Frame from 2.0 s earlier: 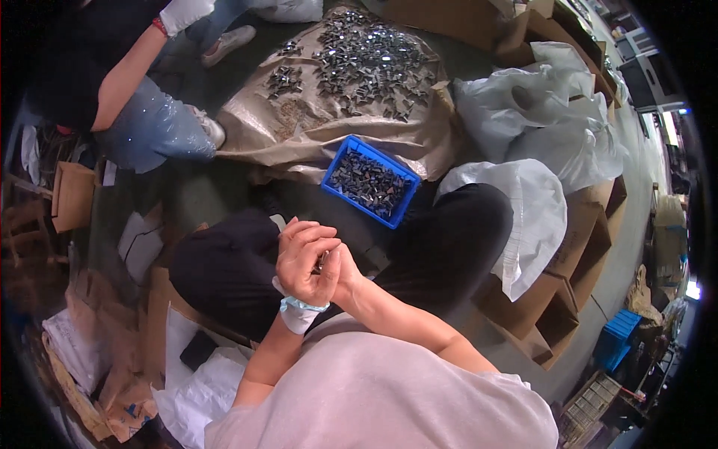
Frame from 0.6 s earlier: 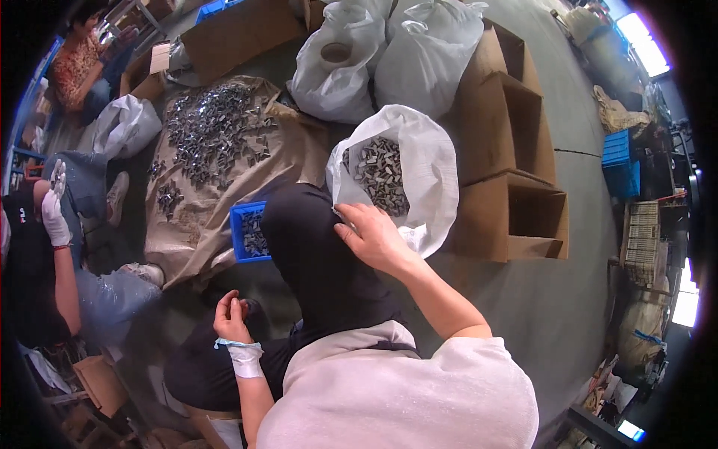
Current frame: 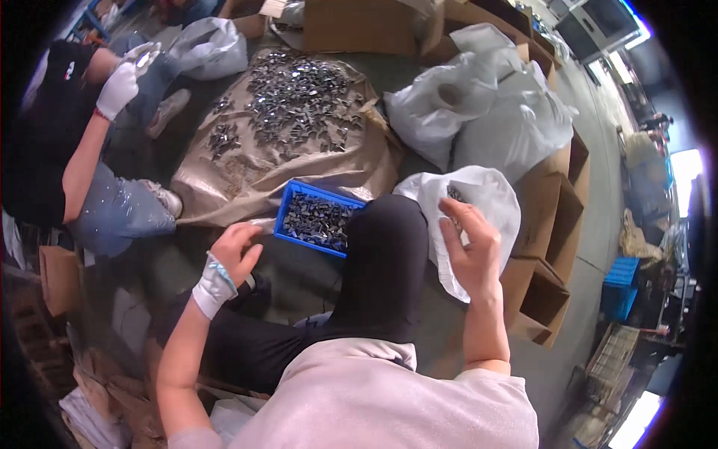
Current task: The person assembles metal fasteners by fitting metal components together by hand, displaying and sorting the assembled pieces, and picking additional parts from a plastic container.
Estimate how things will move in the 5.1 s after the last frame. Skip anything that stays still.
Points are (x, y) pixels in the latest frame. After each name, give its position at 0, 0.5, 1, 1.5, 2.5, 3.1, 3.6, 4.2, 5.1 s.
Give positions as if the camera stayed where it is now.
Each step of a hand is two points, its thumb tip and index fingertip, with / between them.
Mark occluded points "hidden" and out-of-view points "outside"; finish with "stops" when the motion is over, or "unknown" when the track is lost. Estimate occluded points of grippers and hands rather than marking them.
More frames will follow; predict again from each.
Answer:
white woven sack of metal parts: (471, 219) (461, 211) (467, 208) (470, 206) (453, 220) (447, 229) (459, 221) (466, 208) (466, 208)
left hand: (255, 249)/(255, 231) (267, 270)/(263, 246) (281, 261)/(274, 245) (282, 264)/(279, 246) unknown
right hand: (444, 221)/(446, 203) (450, 191)/(451, 185) (460, 179)/(445, 178) (447, 184)/(451, 182) (453, 179)/(453, 177) (426, 208)/(425, 198) (460, 201)/(458, 190) (318, 160)/(322, 148) (343, 102)/(355, 90)

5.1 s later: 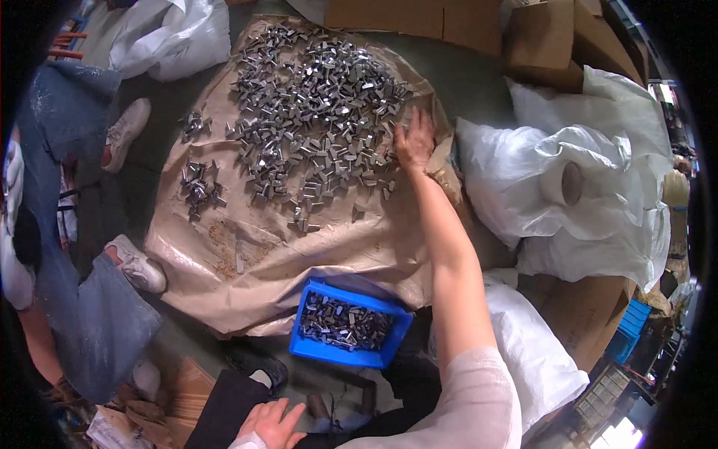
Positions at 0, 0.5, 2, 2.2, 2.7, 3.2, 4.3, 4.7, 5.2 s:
handful of T-shaped metal fasteners: hidden hidden (377, 190) (375, 211) outside outside outside outside outside
left hand: (299, 435)/(300, 404) (297, 425)/(295, 392) (302, 448)/(302, 423) (300, 448)/(299, 427) (241, 427)/(297, 423) outside outside outside outside
right hand: (395, 125)/(415, 107) (354, 83)/(369, 57) (379, 168)/(373, 162) (394, 197)/(387, 194) outside outside outside outside outside

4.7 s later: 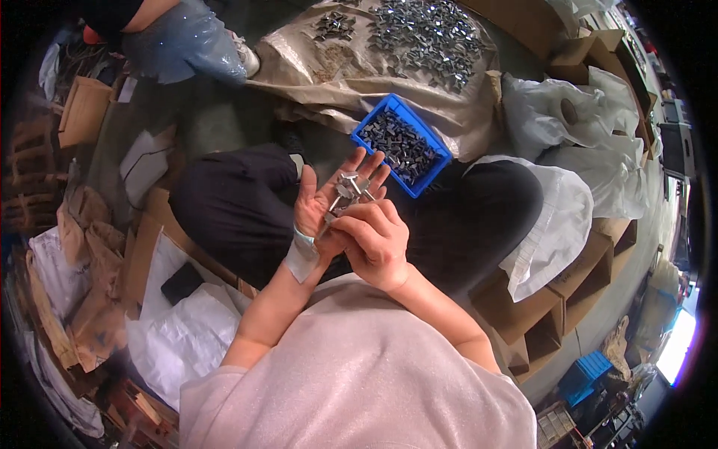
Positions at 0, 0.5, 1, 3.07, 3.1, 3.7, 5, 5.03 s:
handful of T-shaped metal fasteners: (349, 194) (343, 206) (337, 206) (322, 222) (321, 222) (318, 207) hidden hidden
left hand: (306, 163)/(363, 150) (291, 167)/(362, 153) (286, 168)/(358, 155) (267, 186)/(339, 176) (267, 186)/(338, 176) unknown
right hand: (342, 232)/(340, 222) (369, 210)/(378, 198) (358, 218)/(360, 206) (356, 203)/(358, 194) (355, 203)/(357, 193) (354, 207)/(357, 203) (367, 196)/(367, 191) (369, 192)/(375, 178)

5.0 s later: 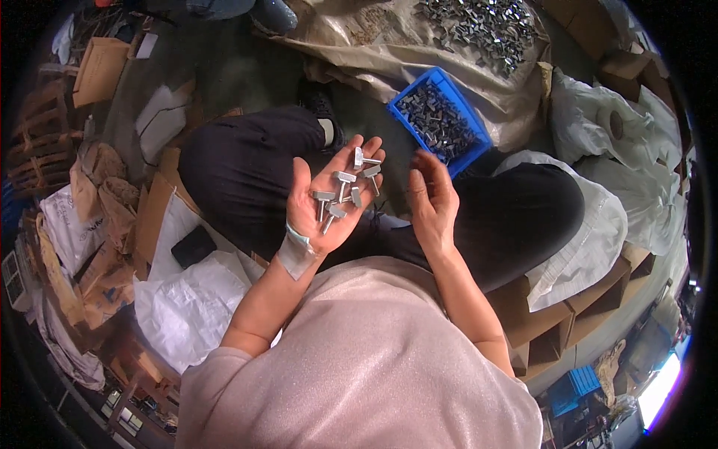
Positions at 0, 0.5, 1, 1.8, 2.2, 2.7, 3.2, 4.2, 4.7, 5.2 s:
handful of T-shaped metal fasteners: hidden hidden (381, 173) (370, 188) (368, 193) (368, 193) (367, 193) (365, 194) (355, 186) (345, 178)
right hand: (404, 176)/(412, 161) (426, 121)/(358, 93) (444, 131)/(360, 114) (424, 141)/(342, 137) (423, 143)/(335, 143) (419, 145)/(332, 147) unknown

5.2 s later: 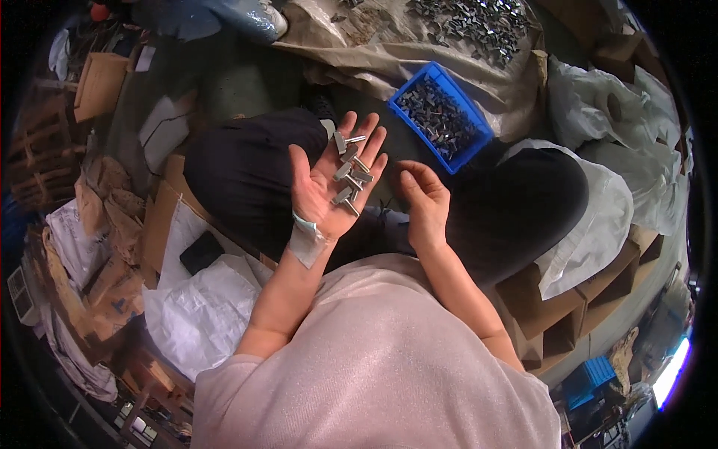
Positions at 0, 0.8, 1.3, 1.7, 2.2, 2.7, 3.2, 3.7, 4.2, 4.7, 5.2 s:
handful of T-shaped metal fasteners: (350, 172) (347, 170) (345, 191) (342, 206) (337, 163) (374, 159) (365, 166) (368, 178) (440, 210) hidden hidden
single T-shaped metal fastener: hidden (394, 176) (394, 176) (394, 176) (394, 176) (393, 153) (391, 123) (384, 160) hidden hidden hidden
left hand: (287, 142)/(354, 115) (275, 147)/(345, 116) (354, 185)/(358, 176) (343, 174)/(347, 185) (325, 133)/(349, 140) (366, 137)/(387, 152) (362, 134)/(376, 141) (362, 154)/(374, 162) (447, 214)/(450, 213) (385, 136)/(388, 126) (400, 133)/(402, 122)
right hand: (406, 171)/(403, 161) (374, 199)/(365, 214) (370, 200)/(364, 208) (364, 202)/(362, 208) (403, 171)/(403, 172) (387, 185)/(388, 184) (387, 124)/(388, 120) (400, 151)/(388, 144) (438, 154)/(418, 149) (604, 232)/(603, 228) (639, 236)/(636, 221)

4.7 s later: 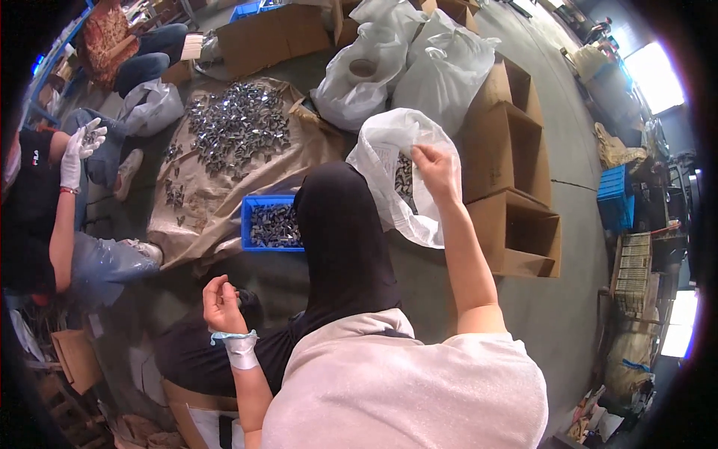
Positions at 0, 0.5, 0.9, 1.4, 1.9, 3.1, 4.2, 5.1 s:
left hand: (223, 285)/(221, 278) (245, 269)/(240, 262) (287, 279)/(289, 281) (284, 272)/(282, 270) (284, 274)/(282, 272) (312, 279)/(308, 276) (290, 269)/(289, 268) (300, 261)/(302, 262)
right hand: (416, 152)/(416, 150) (373, 138)/(365, 133) (232, 226)/(223, 216) (409, 71)/(406, 57) (299, 215)/(294, 199) (300, 259)/(301, 257) (262, 143)/(268, 121) (273, 142)/(272, 131)

